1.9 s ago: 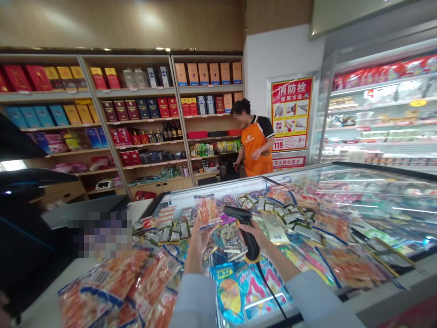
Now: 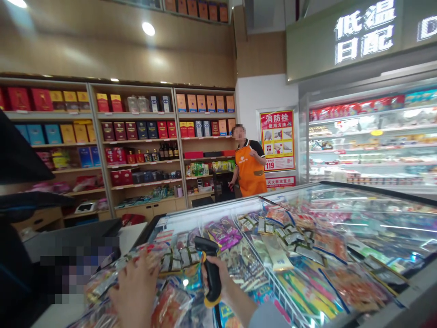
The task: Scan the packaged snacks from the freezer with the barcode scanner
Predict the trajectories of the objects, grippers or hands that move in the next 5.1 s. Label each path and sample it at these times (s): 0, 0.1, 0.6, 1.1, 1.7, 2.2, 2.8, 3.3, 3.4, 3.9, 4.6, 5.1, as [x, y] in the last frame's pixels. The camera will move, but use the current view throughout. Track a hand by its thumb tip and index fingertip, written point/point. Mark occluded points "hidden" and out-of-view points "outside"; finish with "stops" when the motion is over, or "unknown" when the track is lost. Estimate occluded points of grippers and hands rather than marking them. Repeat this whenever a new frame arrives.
black and yellow barcode scanner: [210, 264] [208, 265] [208, 266] [209, 266] [209, 267] [209, 260] [212, 260] [270, 238] [291, 234] [346, 243] [352, 251] [339, 248]
small green and white snack packet: hidden hidden hidden hidden hidden hidden hidden hidden hidden hidden [285, 230] [272, 227]
left hand: [153, 261]/[146, 251] [153, 259]/[144, 254] [153, 257]/[143, 249] [149, 262]/[140, 255] [154, 258]/[145, 252] [151, 267]/[152, 257] [160, 252]/[159, 244] [192, 235]/[188, 231] [208, 231]/[203, 228] [267, 241]/[265, 239] [292, 241]/[277, 224] [288, 245]/[273, 228]

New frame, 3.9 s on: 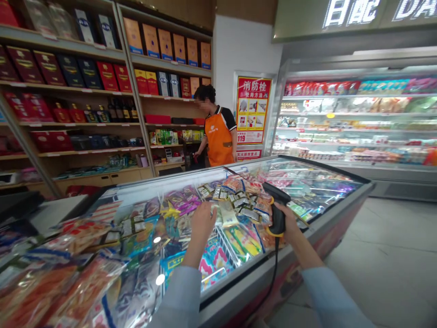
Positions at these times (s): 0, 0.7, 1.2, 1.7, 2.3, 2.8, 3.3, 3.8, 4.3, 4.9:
black and yellow barcode scanner: [277, 205] [280, 210] [272, 208] [234, 202] [205, 219] [205, 220] [205, 220] [205, 219] [205, 219] [206, 210]
small green and white snack packet: hidden [237, 196] [225, 195] [186, 198] [175, 203] [175, 202] [176, 200] [176, 200] [174, 200] [146, 190]
left hand: [214, 207]/[215, 205] [241, 205]/[231, 192] [236, 208]/[226, 195] [189, 207]/[182, 197] [177, 212]/[171, 202] [176, 213]/[167, 201] [178, 211]/[169, 201] [178, 212]/[169, 201] [175, 212]/[168, 202] [150, 203]/[133, 193]
right hand: [274, 202]/[273, 206] [276, 206]/[274, 214] [268, 205]/[269, 211] [230, 199]/[230, 204] [200, 215]/[200, 220] [200, 216]/[200, 222] [200, 216]/[200, 221] [201, 217]/[201, 221] [200, 217]/[200, 220] [200, 209]/[201, 213]

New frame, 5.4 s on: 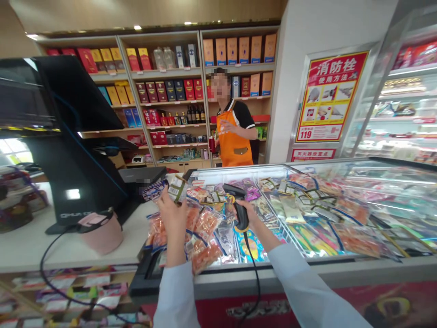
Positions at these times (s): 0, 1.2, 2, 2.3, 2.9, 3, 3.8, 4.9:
black and yellow barcode scanner: [238, 202] [241, 206] [345, 212] [339, 210] [342, 210] [342, 210] [339, 210] [283, 201]
small green and white snack packet: [177, 188] [176, 205] [178, 209] stops
small green and white snack packet: hidden hidden hidden hidden hidden hidden [301, 200] [246, 191]
left hand: [185, 199]/[169, 186] [184, 199]/[173, 197] [290, 205]/[288, 200] [296, 204]/[295, 198] [310, 212]/[310, 205] [312, 212]/[309, 206] [309, 206]/[296, 192] [249, 198]/[245, 183]
right hand: [236, 200]/[235, 207] [241, 199]/[237, 206] [343, 208]/[332, 210] [339, 207]/[330, 208] [341, 206]/[331, 208] [342, 207]/[334, 210] [338, 207]/[333, 211] [281, 198]/[278, 202]

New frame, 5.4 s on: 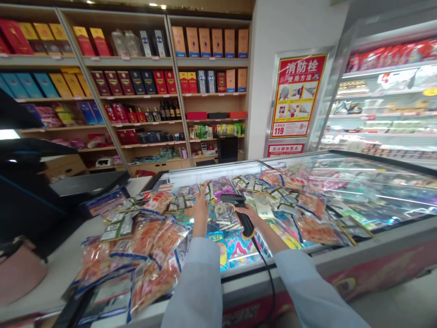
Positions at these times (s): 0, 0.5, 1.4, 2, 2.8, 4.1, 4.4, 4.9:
black and yellow barcode scanner: [239, 210] [239, 211] [239, 212] [240, 211] hidden [183, 216] [183, 215] [208, 214]
small green and white snack packet: [207, 191] [208, 191] [209, 191] [209, 191] [102, 211] [123, 223] [124, 218] [118, 224]
left hand: [206, 201]/[205, 185] [208, 200]/[206, 185] [209, 201]/[208, 185] [209, 201]/[206, 184] [111, 216]/[89, 204] [119, 225]/[112, 219] [120, 225]/[114, 216] [117, 226]/[108, 220]

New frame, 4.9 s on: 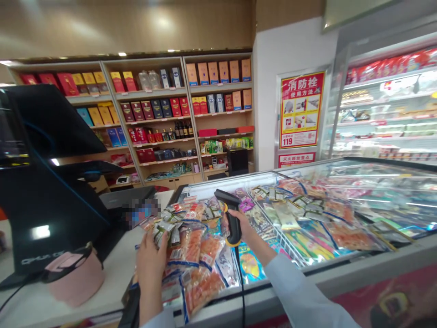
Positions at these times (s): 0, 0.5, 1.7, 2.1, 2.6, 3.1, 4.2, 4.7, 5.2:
black and yellow barcode scanner: [243, 220] [273, 217] [341, 219] [340, 220] [341, 219] [338, 220] [288, 208] [290, 207] [287, 209]
small green and white snack packet: [162, 231] [175, 230] hidden hidden hidden hidden hidden hidden hidden
small green and white snack packet: hidden hidden hidden hidden hidden [278, 212] [253, 199] stops
left hand: [164, 233]/[152, 229] [186, 226]/[173, 218] [296, 212]/[296, 210] [305, 211]/[307, 213] [313, 216]/[314, 219] [267, 205]/[265, 208] [255, 204]/[248, 192] stops

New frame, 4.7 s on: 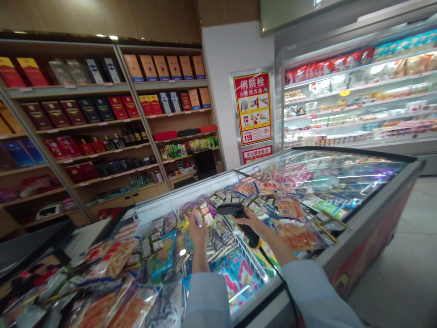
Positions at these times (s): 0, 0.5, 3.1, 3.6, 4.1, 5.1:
black and yellow barcode scanner: [239, 220] [236, 223] [155, 274] [157, 266] [215, 235] [280, 217]
small green and white snack packet: [203, 215] [203, 215] hidden hidden outside hidden
right hand: [235, 220]/[237, 223] [231, 225]/[233, 227] [151, 266]/[149, 284] [153, 259]/[152, 268] [212, 232]/[208, 236] [278, 213]/[271, 215]

